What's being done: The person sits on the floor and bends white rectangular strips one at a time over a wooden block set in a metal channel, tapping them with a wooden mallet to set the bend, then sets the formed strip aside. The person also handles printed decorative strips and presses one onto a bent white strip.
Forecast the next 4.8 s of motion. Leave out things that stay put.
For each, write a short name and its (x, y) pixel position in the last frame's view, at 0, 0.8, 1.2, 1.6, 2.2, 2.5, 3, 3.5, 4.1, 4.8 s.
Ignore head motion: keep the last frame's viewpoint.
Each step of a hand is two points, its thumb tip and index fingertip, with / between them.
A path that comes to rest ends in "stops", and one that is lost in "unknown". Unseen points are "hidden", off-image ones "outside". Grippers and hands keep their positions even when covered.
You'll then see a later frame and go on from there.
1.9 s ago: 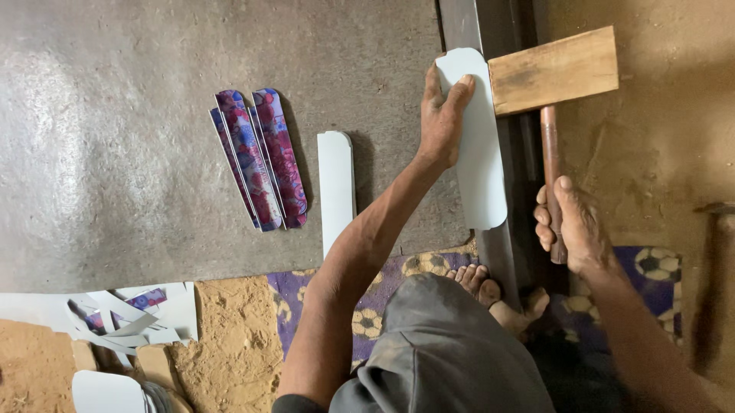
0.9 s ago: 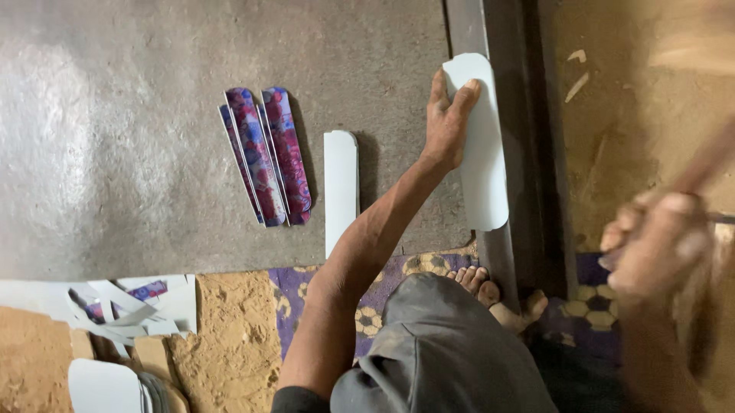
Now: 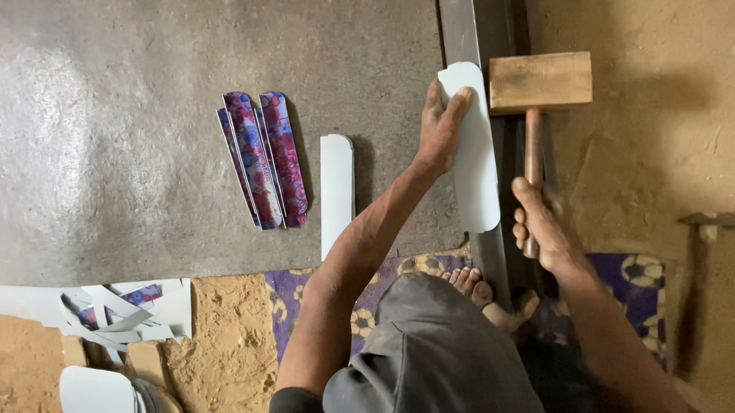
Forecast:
wooden mallet: (537, 98) (665, 225) (653, 241) (672, 199) (555, 172) (557, 172) (654, 134) (668, 217) (678, 263) (687, 308)
white strip with purple printed underside: (473, 147) (455, 114) (458, 117) (460, 120) (467, 124) (470, 130) (470, 117) (473, 120) (482, 130) (487, 146)
left hand: (466, 92)/(450, 76) (455, 114)/(458, 116) (457, 119)/(459, 119) (460, 123)/(462, 120) (465, 125)/(454, 117) (486, 164)/(462, 102) (483, 155)/(465, 91) (486, 157)/(468, 94) (492, 162)/(474, 99) (500, 180)/(482, 115)
right hand: (522, 181)/(524, 198) (673, 215)/(632, 211) (662, 226)/(618, 229) (621, 275)/(591, 268) (553, 264)/(555, 274) (556, 269)/(554, 287) (621, 255)/(596, 264) (622, 229)/(594, 232) (704, 317)/(668, 312) (675, 308)/(641, 296)

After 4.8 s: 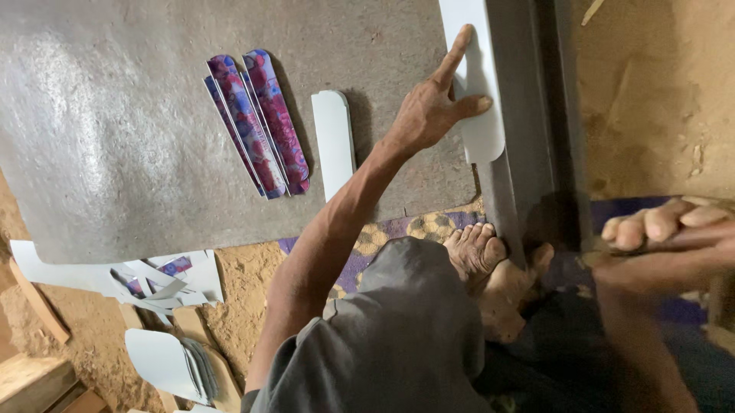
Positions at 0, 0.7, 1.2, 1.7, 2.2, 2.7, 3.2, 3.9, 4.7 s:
wooden mallet: (706, 237) (575, 73) (710, 224) (575, 67) (711, 135) (628, 45) (635, 61) (562, 118) (549, 120)
white strip with purple printed underside: (474, 69) (474, 85) (477, 113) (477, 129) (479, 137) (468, 77) (464, 43) (468, 34) (538, 73)
left hand: (492, 108)/(466, 30) (494, 138)/(470, 63) (498, 164)/(475, 90) (493, 181)/(474, 109) (492, 187)/(472, 113) (483, 127)/(461, 53) (477, 75)/(449, 2) (504, 49)/outside (492, 113)/(494, 72)
right hand: (692, 238)/(652, 228) (632, 178)/(598, 200) (714, 227)/(663, 219) (632, 173)/(597, 190) (689, 168)/(634, 173) (590, 167)/(569, 189) (608, 184)/(585, 201) (550, 227)/(565, 241) (514, 134)/(517, 125)

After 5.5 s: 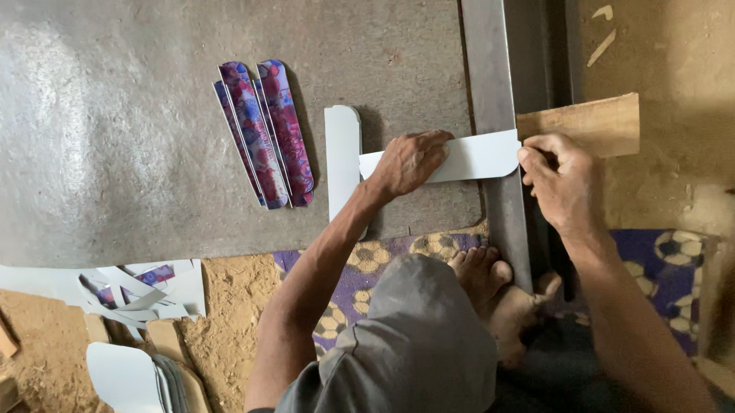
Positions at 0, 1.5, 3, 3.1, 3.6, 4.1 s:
wooden mallet: (578, 132) (597, 135) (633, 157) outside outside (584, 145)
white strip with purple printed underside: (442, 158) (444, 149) (448, 155) (448, 155) (449, 154) (467, 155)
left hand: (441, 149)/(447, 138) (511, 179)/(509, 111) (514, 182)/(513, 117) (512, 181)/(511, 117) (515, 183)/(512, 117) (411, 62)/(427, 24)
right hand: (523, 153)/(523, 150) (608, 242)/(578, 262) (666, 279)/(627, 287) (676, 272)/(631, 285) (685, 258)/(645, 268) (548, 269)/(593, 237)

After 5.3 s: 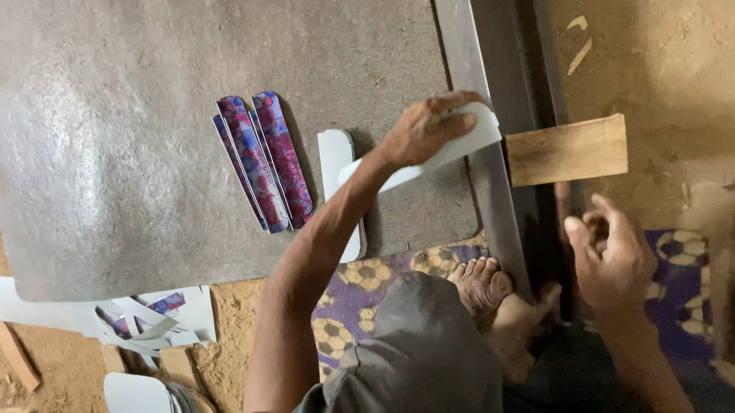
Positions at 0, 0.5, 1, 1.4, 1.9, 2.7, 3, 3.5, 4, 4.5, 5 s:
wooden mallet: (566, 158) (561, 167) (615, 142) (609, 82) (681, 87) (561, 133) (561, 133) (554, 137) (580, 139) (629, 123) (730, 132)
white strip with purple printed underside: (423, 153) (415, 140) (415, 139) (415, 139) (417, 139) (489, 162) (481, 144) (455, 107) (453, 74) (452, 77) (453, 83)
left hand: (470, 120)/(483, 109) (472, 114)/(475, 95) (476, 112)/(478, 92) (476, 112)/(477, 92) (475, 114)/(477, 93) (452, 89)/(457, 91) (484, 226)/(487, 201) (470, 170)/(462, 154) (473, 143)/(475, 130) (474, 147)/(476, 131) (475, 152)/(477, 137)
right hand: (569, 218)/(593, 198) (569, 272)/(574, 260) (611, 258)/(595, 276) (603, 221)/(599, 223) (629, 214)/(605, 231) (513, 219)/(517, 197) (505, 190)/(500, 179) (553, 237)/(582, 202) (593, 257)/(575, 269) (633, 251)/(616, 270) (672, 250)/(624, 278)

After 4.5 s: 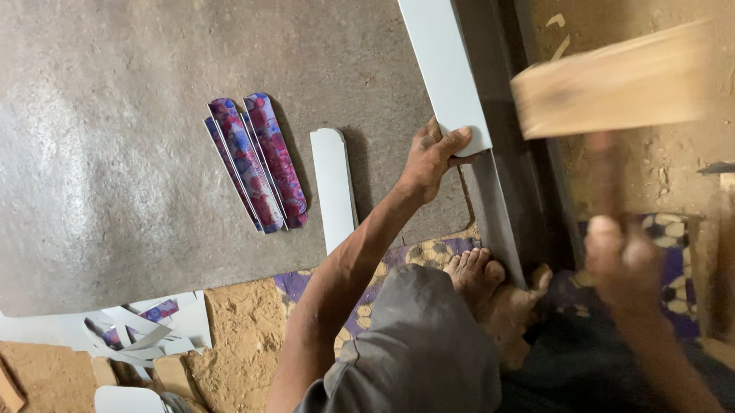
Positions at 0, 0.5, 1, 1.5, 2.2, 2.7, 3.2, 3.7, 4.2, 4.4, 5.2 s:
wooden mallet: (609, 103) (701, 105) (568, 148) (700, 207) (613, 214) (626, 135) (605, 129) (652, 103) (651, 149) (650, 167) (582, 123)
white strip with purple printed underside: (442, 64) (444, 70) (447, 71) (452, 129) (469, 224) (471, 212) (473, 212) stops
left hand: (466, 130)/(467, 117) (467, 135)/(467, 122) (467, 135)/(467, 122) (470, 198)/(466, 184) (480, 290)/(482, 278) (453, 146)/(451, 142) (454, 144)/(457, 141) (456, 146)/(457, 140) (458, 144)/(461, 147) (458, 144)/(459, 147) (461, 147)/(446, 130)
right hand: (619, 224)/(604, 245) (655, 220)/(612, 250) (576, 250)/(588, 257) (638, 237)/(620, 249) (565, 311)/(563, 323) (594, 232)/(562, 253) (597, 236)/(575, 255) (592, 236)/(574, 233) outside/(686, 296) (626, 260)/(600, 260) (573, 228)/(563, 253)

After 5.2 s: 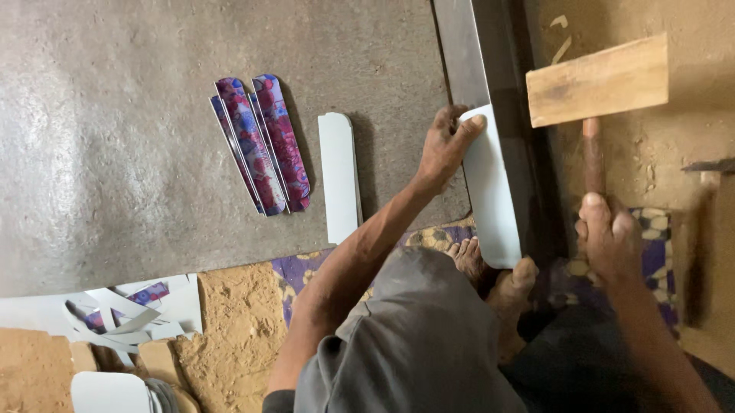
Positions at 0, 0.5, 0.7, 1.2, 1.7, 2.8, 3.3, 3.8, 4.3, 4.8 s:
wooden mallet: (597, 98) (569, 161) (669, 138) (626, 161) (593, 178) hidden (650, 90) (550, 113) (553, 83) (611, 99)
white strip with purple printed underside: (490, 187) (488, 187) (488, 185) (480, 135) (477, 124) (486, 150) (487, 160) (475, 120) (468, 84) (470, 83)
left hand: (482, 118)/(464, 106) (504, 244)/(477, 177) (504, 243)/(478, 173) (500, 193)/(471, 120) (494, 185)/(467, 115) (506, 209)/(475, 138) (508, 219)/(482, 150) (486, 165)/(466, 156) (476, 142)/(468, 120) (479, 137)/(468, 115)
right hand: (583, 198)/(571, 224) (565, 250)/(567, 263) (633, 260)/(611, 268) (659, 230)/(641, 226) (612, 252)/(599, 256) (685, 244)/(633, 242) (648, 193)/(607, 200) (548, 194)/(545, 216) (551, 176)/(544, 197) (565, 205)/(566, 213)

